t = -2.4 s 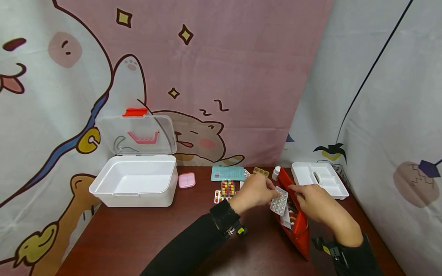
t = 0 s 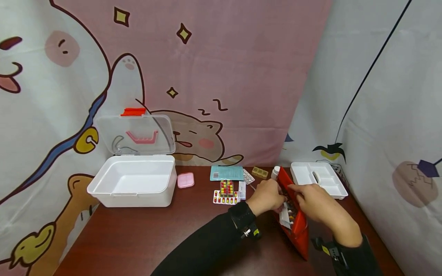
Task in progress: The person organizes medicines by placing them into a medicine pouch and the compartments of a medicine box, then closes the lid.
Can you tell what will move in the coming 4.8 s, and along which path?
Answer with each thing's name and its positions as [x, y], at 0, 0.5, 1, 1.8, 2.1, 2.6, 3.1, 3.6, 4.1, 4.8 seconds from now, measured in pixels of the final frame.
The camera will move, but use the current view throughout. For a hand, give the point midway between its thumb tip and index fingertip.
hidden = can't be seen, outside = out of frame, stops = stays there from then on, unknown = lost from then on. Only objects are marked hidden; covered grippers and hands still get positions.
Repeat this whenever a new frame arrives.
red and yellow capsule blister pack: [227, 189] [227, 189] [227, 189] [230, 186] [228, 186] [222, 186] [220, 185] [231, 178] [243, 179] [270, 193]
left hand: [287, 202] [249, 183] [226, 186] [231, 191] [228, 191] [221, 189] [218, 185] [231, 177] [241, 177] [268, 192]

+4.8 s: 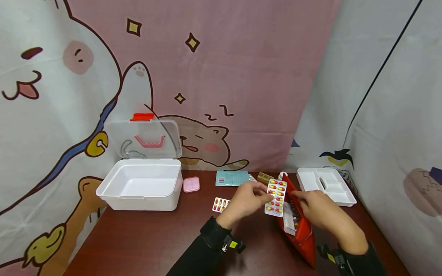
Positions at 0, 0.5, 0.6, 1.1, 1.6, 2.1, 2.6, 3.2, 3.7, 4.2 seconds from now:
red and yellow capsule blister pack: [276, 198] [281, 207] [282, 208] [290, 210] [292, 212] [295, 214] stops
left hand: [274, 196] [281, 206] [282, 207] [289, 207] [290, 210] [295, 213] [294, 219] [299, 220] [288, 198] [249, 198]

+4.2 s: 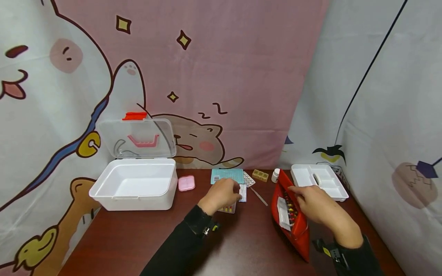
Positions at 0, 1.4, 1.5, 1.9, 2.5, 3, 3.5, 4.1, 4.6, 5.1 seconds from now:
red and yellow capsule blister pack: [227, 208] [225, 200] [226, 200] [236, 192] [265, 196] [278, 206] [282, 205] stops
left hand: [244, 195] [224, 199] [224, 197] [237, 188] [265, 191] [279, 199] stops

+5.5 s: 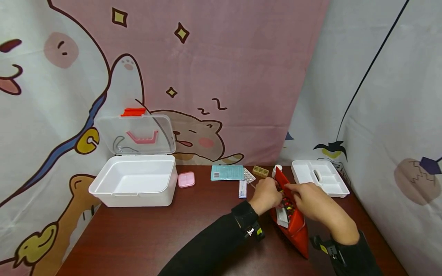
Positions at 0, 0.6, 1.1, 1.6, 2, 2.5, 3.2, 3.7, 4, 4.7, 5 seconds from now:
small white and blue packet: [242, 189] [242, 189] [242, 189] [242, 189] [242, 189] [242, 189] [243, 187] [243, 186] [248, 182] [270, 195] [278, 202]
left hand: [285, 196] [284, 197] [284, 197] [281, 195] [267, 181] [245, 185] [242, 190] [242, 194] [249, 186] [272, 195] [280, 200]

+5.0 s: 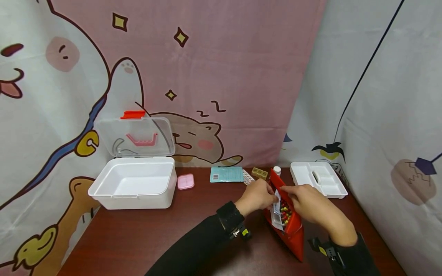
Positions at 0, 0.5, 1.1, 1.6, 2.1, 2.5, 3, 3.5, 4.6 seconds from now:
small white and blue packet: [276, 202] [279, 205] [284, 213] hidden hidden hidden hidden hidden hidden
left hand: [278, 201] [279, 203] [284, 209] [285, 210] [275, 196] [267, 190] [258, 193] [254, 195] [252, 190]

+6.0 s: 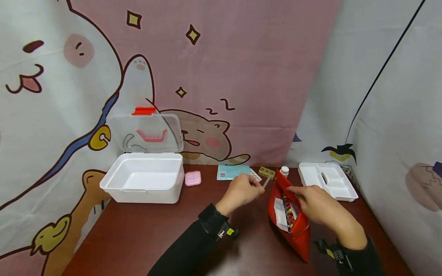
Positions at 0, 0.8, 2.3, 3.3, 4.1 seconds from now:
left hand: [264, 193] [281, 205] [264, 189] [243, 176] [238, 179]

